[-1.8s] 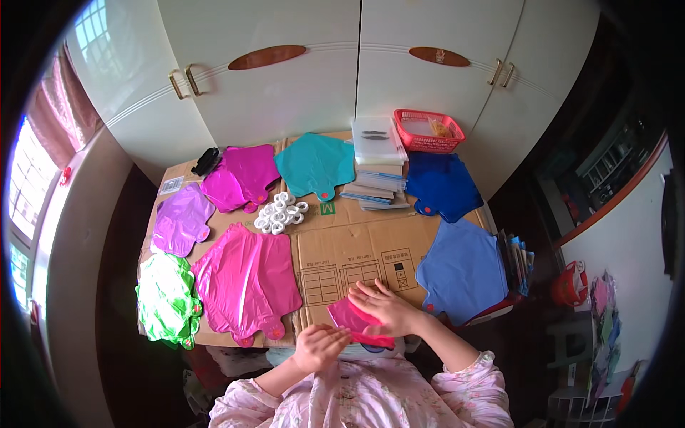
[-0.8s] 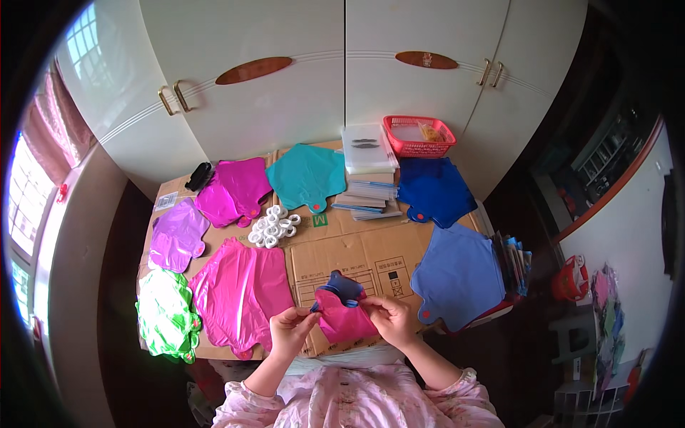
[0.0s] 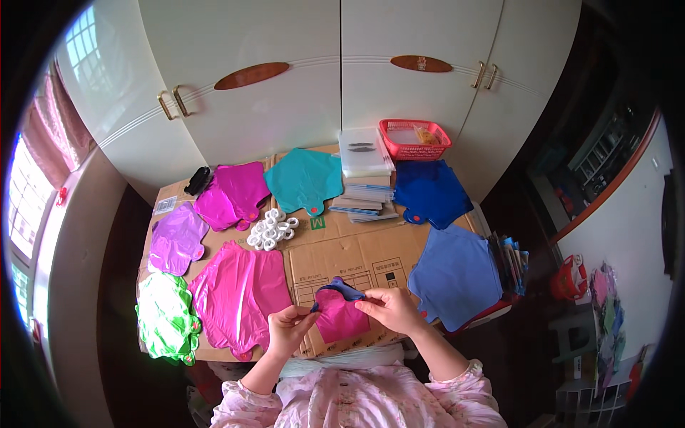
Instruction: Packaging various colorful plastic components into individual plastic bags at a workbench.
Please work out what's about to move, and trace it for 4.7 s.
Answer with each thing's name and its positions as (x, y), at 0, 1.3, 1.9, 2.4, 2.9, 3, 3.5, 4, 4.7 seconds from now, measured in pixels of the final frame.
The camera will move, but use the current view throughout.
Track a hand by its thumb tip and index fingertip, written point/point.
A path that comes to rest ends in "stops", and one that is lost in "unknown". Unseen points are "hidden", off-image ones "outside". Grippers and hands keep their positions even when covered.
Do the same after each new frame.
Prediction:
folded pink foil balloon: (340, 312) (341, 304) (343, 294) (346, 298) (352, 302) (348, 305) (347, 305) (341, 307) (343, 311)
left hand: (315, 314)/(313, 313) (317, 299)/(318, 297) (322, 286)/(320, 282) (323, 291)/(322, 287) (323, 307)/(323, 304) (322, 308)/(322, 305) (321, 310)/(323, 307) (320, 311)/(325, 304) (349, 332)/(338, 292)
right hand: (358, 304)/(361, 306) (357, 295)/(357, 289) (355, 277)/(353, 276) (356, 276)/(353, 270) (359, 276)/(354, 274) (355, 279)/(348, 272) (356, 287)/(355, 282) (342, 310)/(347, 283) (342, 311)/(344, 287)

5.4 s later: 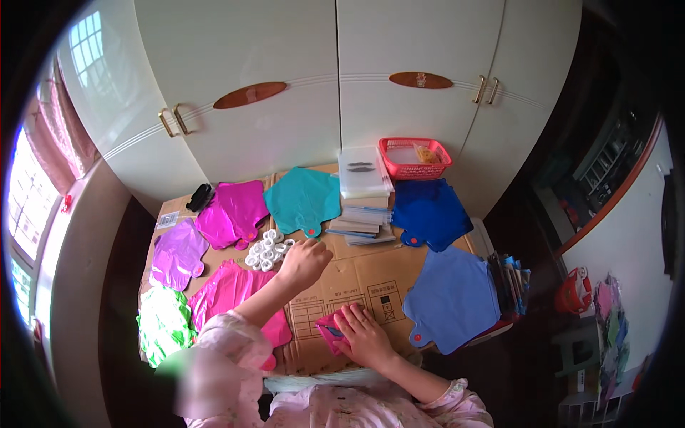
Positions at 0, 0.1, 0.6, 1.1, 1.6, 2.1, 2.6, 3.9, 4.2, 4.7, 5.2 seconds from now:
folded pink foil balloon: (334, 330) (332, 331) (334, 333) (333, 333) (333, 332) (333, 333) (332, 334) (334, 312) (331, 311) (336, 310) (336, 314)
backing card with blue barcode strip: hidden hidden hidden hidden (369, 216) (368, 216) (370, 213) (340, 305) (340, 304) (335, 307) (335, 312)
left hand: (325, 261)/(322, 260) (337, 251)/(334, 251) (349, 241)/(349, 242) (353, 237)/(352, 239) (359, 233)/(358, 233) (355, 230)/(356, 231) (355, 229)/(356, 226) (324, 352)/(320, 329) (328, 355)/(321, 330) (329, 359)/(324, 331) (346, 375)/(348, 335)

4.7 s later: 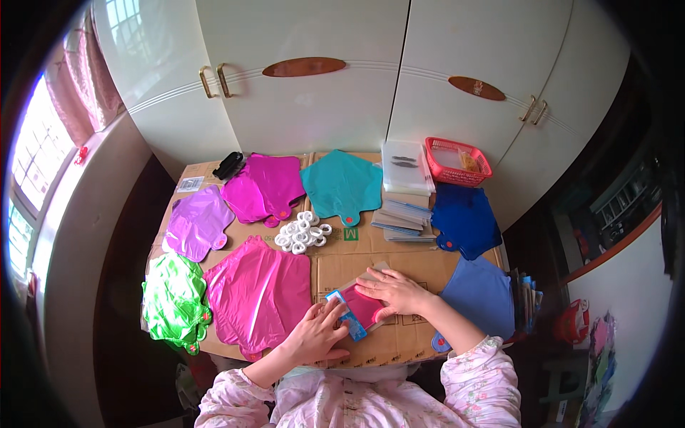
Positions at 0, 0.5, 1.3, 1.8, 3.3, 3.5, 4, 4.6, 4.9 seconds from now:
small white ribbon coil: hidden hidden (326, 250) (368, 286) (370, 291) hidden hidden hidden hidden
left hand: (348, 353)/(347, 324) (361, 371)/(371, 331) (369, 366)/(374, 328) (367, 367)/(375, 330) (368, 366)/(375, 332) (367, 364)/(374, 331) (351, 340)/(368, 328) (353, 338)/(368, 327) (351, 337)/(362, 323)
right hand: (375, 321)/(357, 288) (343, 269)/(339, 261) (328, 246)/(329, 245) (380, 289)/(378, 278) (365, 283)/(363, 290) (361, 288)/(367, 293) (354, 292)/(363, 279) (402, 187)/(403, 180) (401, 190)/(403, 189)

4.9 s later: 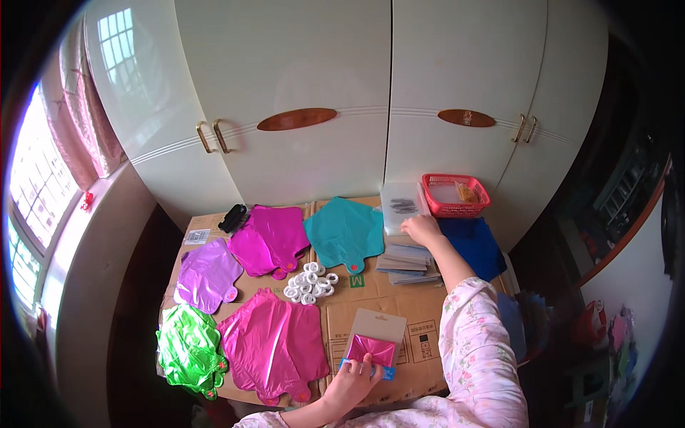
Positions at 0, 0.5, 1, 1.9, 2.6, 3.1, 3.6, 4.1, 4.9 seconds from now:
folded pink foil balloon: (371, 351) (372, 349) (371, 349) (371, 349) (356, 340) (361, 350) (364, 354) (375, 362) (373, 353)
backing card with blue barcode strip: (374, 342) (373, 342) (373, 341) (373, 341) (362, 331) (365, 343) (367, 347) (377, 356) (377, 345)
clear plastic bag: (404, 208) (403, 210) (407, 210) (404, 208) (414, 317) (422, 312) (419, 318) (406, 327) (393, 326)
left hand: (365, 377)/(375, 364) (368, 374)/(372, 363) (369, 373)/(372, 363) (371, 371)/(373, 363) (354, 363)/(356, 355) (356, 374)/(361, 364) (358, 379)/(363, 368) (366, 388)/(373, 378) (367, 378)/(375, 368)
right hand: (404, 230)/(406, 229) (414, 227)/(418, 230) (404, 225)/(405, 225) (416, 211)/(415, 210) (406, 326)/(408, 316) (411, 324)/(413, 320) (408, 329)/(408, 325) (394, 330)/(395, 329) (384, 340)/(382, 336)

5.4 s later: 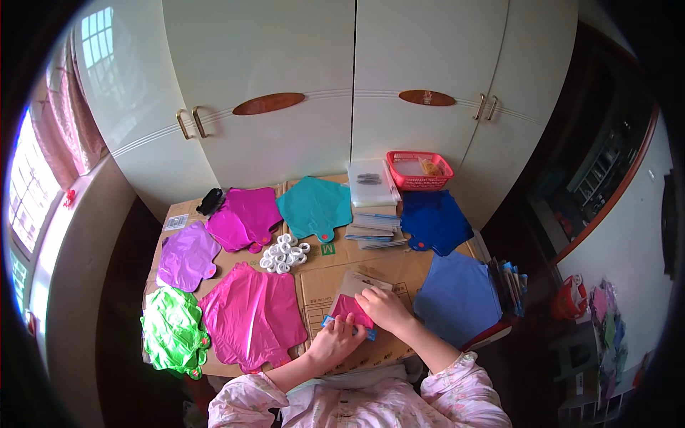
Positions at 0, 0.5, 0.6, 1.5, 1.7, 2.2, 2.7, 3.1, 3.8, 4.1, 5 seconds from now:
folded pink foil balloon: (351, 312) (357, 302) (359, 302) (351, 307) (351, 311) (342, 312) (348, 318) (349, 318) (349, 319) (333, 307) (342, 302)
backing card with blue barcode strip: (354, 305) (359, 295) (361, 296) (352, 295) (352, 298) (343, 301) (349, 308) (351, 309) (351, 308) (331, 296) (341, 289)
clear plastic bag: (367, 279) (366, 271) (367, 271) (350, 282) (351, 290) (342, 293) (349, 298) (351, 299) (351, 303) (331, 294) (341, 288)
left hand: (348, 340)/(356, 325) (353, 332)/(358, 314) (355, 334)/(361, 315) (338, 317)/(333, 297) (335, 301)/(327, 281) (326, 318)/(328, 317) (330, 325)/(330, 321) (333, 324)/(334, 321) (332, 324)/(333, 323) (319, 317)/(320, 315) (323, 322)/(326, 322)
right hand: (365, 303)/(364, 300) (382, 288)/(384, 272) (394, 291)/(390, 283) (373, 323)/(364, 324) (373, 328)/(366, 331) (367, 329)/(359, 325) (370, 307)/(366, 296) (357, 309)/(355, 297) (355, 312)/(354, 295) (363, 329)/(356, 320) (368, 318)/(366, 323)

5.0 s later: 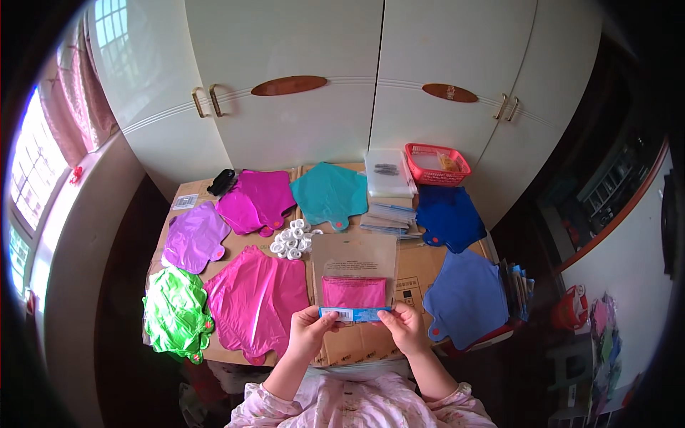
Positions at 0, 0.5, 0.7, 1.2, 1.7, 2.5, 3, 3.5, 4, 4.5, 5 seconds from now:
folded pink foil balloon: (354, 293) (353, 285) (353, 282) (347, 295) (340, 316) (343, 314) (352, 300) stops
backing card with blue barcode strip: (354, 279) (353, 270) (353, 269) (354, 282) (354, 307) (353, 306) (353, 296) (349, 288) stops
clear plastic bag: (354, 278) (353, 271) (353, 271) (354, 283) (351, 308) (352, 307) (353, 297) stops
thin translucent straw: hidden hidden hidden hidden hidden hidden hidden hidden (412, 191) (370, 329) (376, 316)
left hand: (332, 313)/(336, 312) (329, 309)/(331, 315) (329, 310)/(328, 316) (335, 314)/(330, 307) (319, 331)/(319, 325) (324, 330)/(321, 319) (336, 330)/(341, 320) (344, 327)/(346, 317) (349, 323)/(348, 311) (344, 324)/(345, 316) (346, 327)/(346, 319)
right hand: (379, 311)/(377, 316) (376, 311)/(378, 321) (373, 311)/(378, 308) (361, 320)/(364, 308) (397, 292)/(393, 291) (388, 289)/(382, 284) (367, 270)/(367, 261) (381, 237)/(376, 238) (397, 214)/(398, 214) (381, 343)/(378, 341) (376, 336)/(378, 331)

